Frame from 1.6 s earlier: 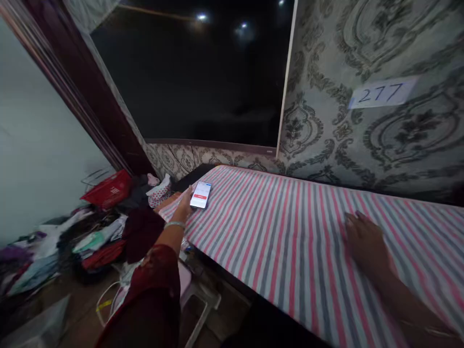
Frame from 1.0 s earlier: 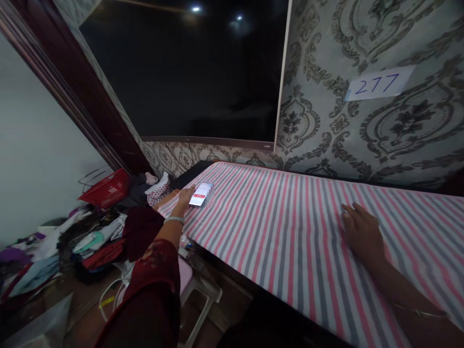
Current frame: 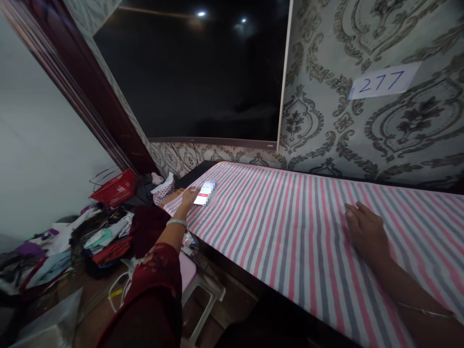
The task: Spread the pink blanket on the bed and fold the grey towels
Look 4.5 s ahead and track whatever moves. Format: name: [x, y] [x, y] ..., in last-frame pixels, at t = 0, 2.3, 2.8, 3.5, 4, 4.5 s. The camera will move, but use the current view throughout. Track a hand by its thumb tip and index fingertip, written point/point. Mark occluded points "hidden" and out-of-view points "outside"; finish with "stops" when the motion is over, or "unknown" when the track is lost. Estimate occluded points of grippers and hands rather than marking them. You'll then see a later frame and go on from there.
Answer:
pink fleece blanket: hidden hidden hidden outside outside [337, 215]

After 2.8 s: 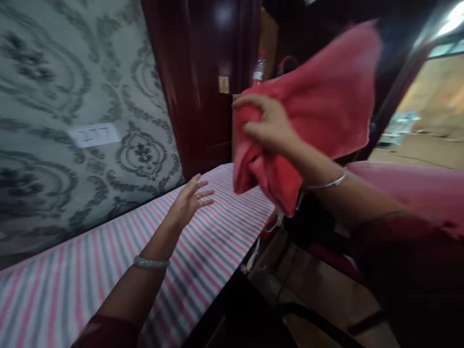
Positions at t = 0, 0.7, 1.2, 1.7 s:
pink fleece blanket: [308, 116] [190, 223] [174, 225] [129, 272]
left hand: [196, 179]/[202, 177] [176, 261]/[171, 248] [127, 274]/[105, 239] outside
right hand: [248, 130]/[236, 111] [234, 232]/[223, 218] [171, 164]/[161, 159] [198, 210]/[195, 205]

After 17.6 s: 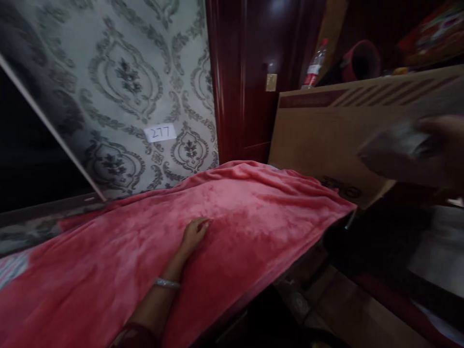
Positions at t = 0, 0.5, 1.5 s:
grey towel: [341, 262] [211, 237] [223, 233]
left hand: [208, 222]/[209, 219] [178, 234]/[184, 231] [159, 254]/[158, 245]

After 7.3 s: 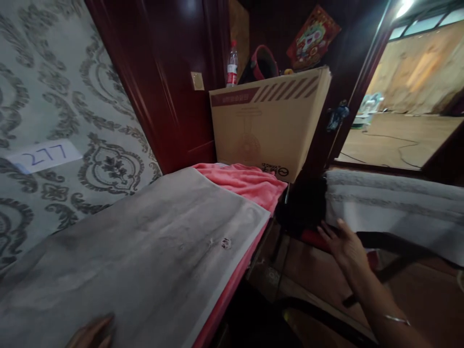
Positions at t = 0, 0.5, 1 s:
grey towel: [399, 208] [316, 188] [222, 165]

